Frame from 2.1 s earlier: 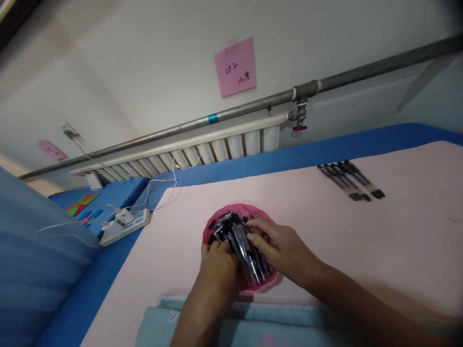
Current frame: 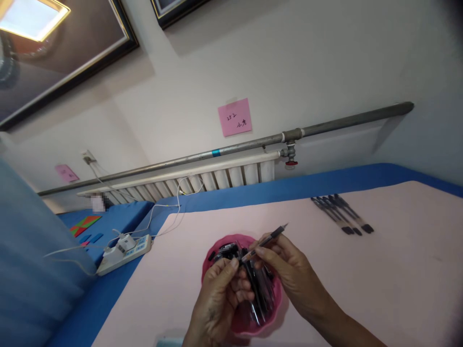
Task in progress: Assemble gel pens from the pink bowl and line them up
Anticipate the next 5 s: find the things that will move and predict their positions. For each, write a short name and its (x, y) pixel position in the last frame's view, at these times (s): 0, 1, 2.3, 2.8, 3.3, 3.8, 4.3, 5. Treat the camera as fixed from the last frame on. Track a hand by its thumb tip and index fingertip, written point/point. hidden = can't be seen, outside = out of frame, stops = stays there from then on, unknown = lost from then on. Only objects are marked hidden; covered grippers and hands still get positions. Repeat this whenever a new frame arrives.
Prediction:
left hand: (240, 259)/(239, 267) (238, 255)/(247, 275) (247, 264)/(246, 284) (207, 260)/(210, 261) (208, 275)/(220, 276) (211, 284)/(221, 284) (218, 291)/(222, 279) (213, 285)/(220, 284)
right hand: (257, 244)/(257, 243) (254, 247)/(256, 251) (255, 246)/(257, 249) (263, 242)/(263, 248) (258, 247)/(259, 250) stops

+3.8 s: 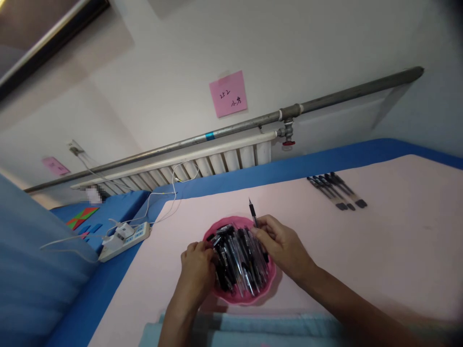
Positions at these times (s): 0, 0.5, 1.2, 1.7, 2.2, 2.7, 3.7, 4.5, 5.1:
gel pen with black grip: (256, 223) (255, 224) (254, 225) (252, 228) (246, 245) (239, 263) (235, 256) stops
metal pen tip cone: hidden hidden hidden hidden (214, 243) (206, 233) (220, 238) stops
left hand: (210, 263)/(219, 262) (216, 269)/(220, 258) (211, 264)/(218, 262) (205, 262)/(217, 258) (216, 245)/(214, 245) (207, 235)/(202, 230) (219, 232)/(220, 236) (217, 231)/(222, 234) (218, 230)/(225, 230)
right hand: (252, 227)/(253, 230) (251, 229)/(253, 232) (251, 229)/(252, 232) (251, 232)/(250, 235) (245, 246)/(239, 245) (241, 265)/(236, 270) (235, 260)/(232, 266) (235, 260)/(232, 267) (235, 259)/(234, 270)

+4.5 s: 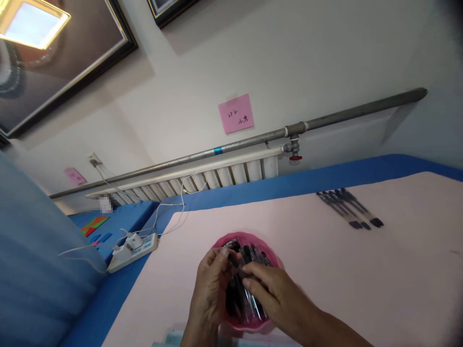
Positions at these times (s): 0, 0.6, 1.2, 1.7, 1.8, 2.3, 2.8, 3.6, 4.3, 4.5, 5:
gel pen with black grip: (244, 275) (244, 275) (246, 279) (262, 259) (264, 256) (263, 257) (263, 253) (261, 283) (289, 328) (281, 326) (298, 312)
black pen end plug: hidden hidden hidden (279, 292) (280, 288) (278, 287) (275, 287) (282, 320) hidden hidden hidden
metal pen tip cone: (229, 254) (227, 252) (232, 254) (243, 225) (248, 224) (249, 224) (252, 221) (250, 234) (262, 269) (253, 277) (261, 272)
clear and black pen cap: hidden hidden hidden hidden hidden hidden hidden hidden (226, 259) (235, 264) (247, 275)
left hand: (227, 246)/(231, 250) (227, 246)/(234, 246) (230, 251)/(231, 252) (208, 244)/(207, 241) (207, 247)/(205, 245) (210, 258)/(215, 256) (212, 257)/(217, 259) (226, 264)/(225, 263) (225, 254)/(228, 256) (235, 262)/(235, 255) (240, 274)/(251, 266)
right hand: (245, 278)/(242, 286) (245, 277)/(244, 289) (244, 279)/(246, 292) (254, 252)/(251, 260) (257, 248)/(253, 254) (257, 249)/(253, 254) (260, 247)/(261, 257) (261, 273)/(255, 265) (281, 310)/(271, 300) (278, 320)/(265, 312) (291, 307)/(274, 292)

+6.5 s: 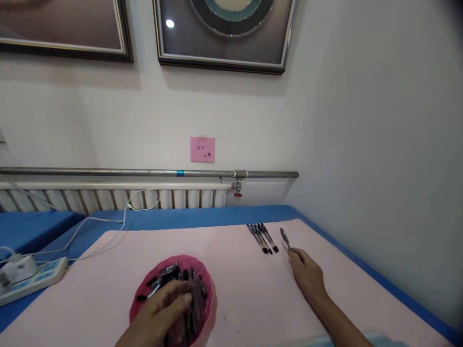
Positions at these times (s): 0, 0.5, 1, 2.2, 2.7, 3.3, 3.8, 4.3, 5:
gel pen with black grip: (288, 245) (276, 234) (276, 238) stops
clear and black pen cap: (284, 235) (271, 227) (267, 227) stops
clear pen barrel: hidden hidden hidden hidden hidden hidden hidden (184, 277) (195, 267)
right hand: (291, 250)/(285, 251) (278, 235)/(275, 236) (289, 232)/(280, 232) (213, 243)/(211, 248) (219, 239)/(214, 244) (203, 266)/(199, 272) (197, 285)/(189, 282) (198, 284)/(193, 290) (200, 269)/(195, 272)

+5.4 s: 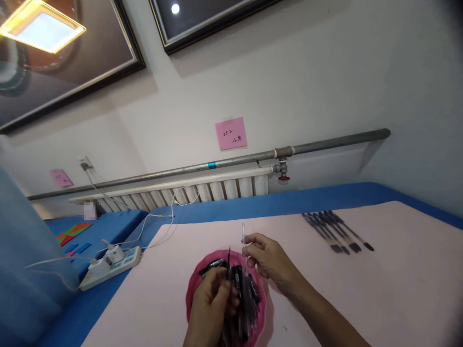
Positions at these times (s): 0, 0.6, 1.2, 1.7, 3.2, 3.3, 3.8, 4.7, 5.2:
clear pen barrel: (245, 250) (239, 254) (220, 276) (216, 280) (230, 267) (229, 261) (242, 247) stops
black ink refill: (228, 273) (213, 275) (180, 261) (181, 262) (229, 259) (230, 255) (243, 243) stops
left hand: (229, 278)/(233, 275) (215, 266)/(217, 261) (177, 258)/(173, 255) (176, 259)/(173, 255) (226, 278)/(227, 274) (230, 281)/(229, 280) (209, 265)/(212, 264) (194, 261)/(194, 260) (192, 261)/(193, 260)
right hand: (246, 249)/(241, 244) (240, 252)/(237, 251) (230, 283)/(216, 284) (230, 287)/(214, 289) (227, 261)/(225, 263) (226, 259)/(227, 263) (238, 248)/(239, 251) (239, 253)/(237, 256) (240, 248)/(237, 248)

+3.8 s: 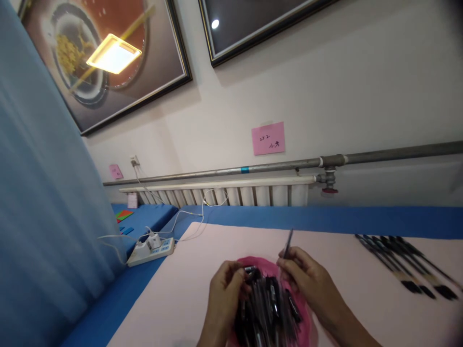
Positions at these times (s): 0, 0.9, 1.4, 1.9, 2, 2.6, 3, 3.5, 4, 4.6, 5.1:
clear pen barrel: (284, 259) (282, 264) (284, 262) (288, 261) (288, 261) (294, 255) (293, 256) (291, 256) (293, 256) (288, 255) (278, 263)
black ink refill: (285, 255) (282, 260) (285, 259) (288, 258) (289, 258) (294, 252) (294, 253) (291, 253) (293, 254) (290, 252) (280, 259)
black pen end plug: hidden hidden hidden hidden hidden hidden hidden hidden hidden (271, 306) (263, 288)
left hand: (246, 270)/(248, 270) (230, 262)/(228, 262) (227, 262)/(227, 262) (226, 261)/(226, 261) (225, 262)/(225, 261) (223, 263)/(223, 261) (236, 276)/(238, 278) (278, 342)/(281, 333) (261, 339)/(269, 339) (272, 313)/(272, 309) (264, 290)/(261, 285)
right hand: (279, 259)/(280, 263) (279, 265)/(276, 268) (281, 260)/(276, 259) (284, 256)/(280, 258) (284, 256)/(280, 257) (289, 253)/(287, 257) (289, 254)/(287, 258) (286, 255)/(286, 260) (287, 255)/(288, 261) (284, 255)/(283, 259) (275, 261)/(271, 266)

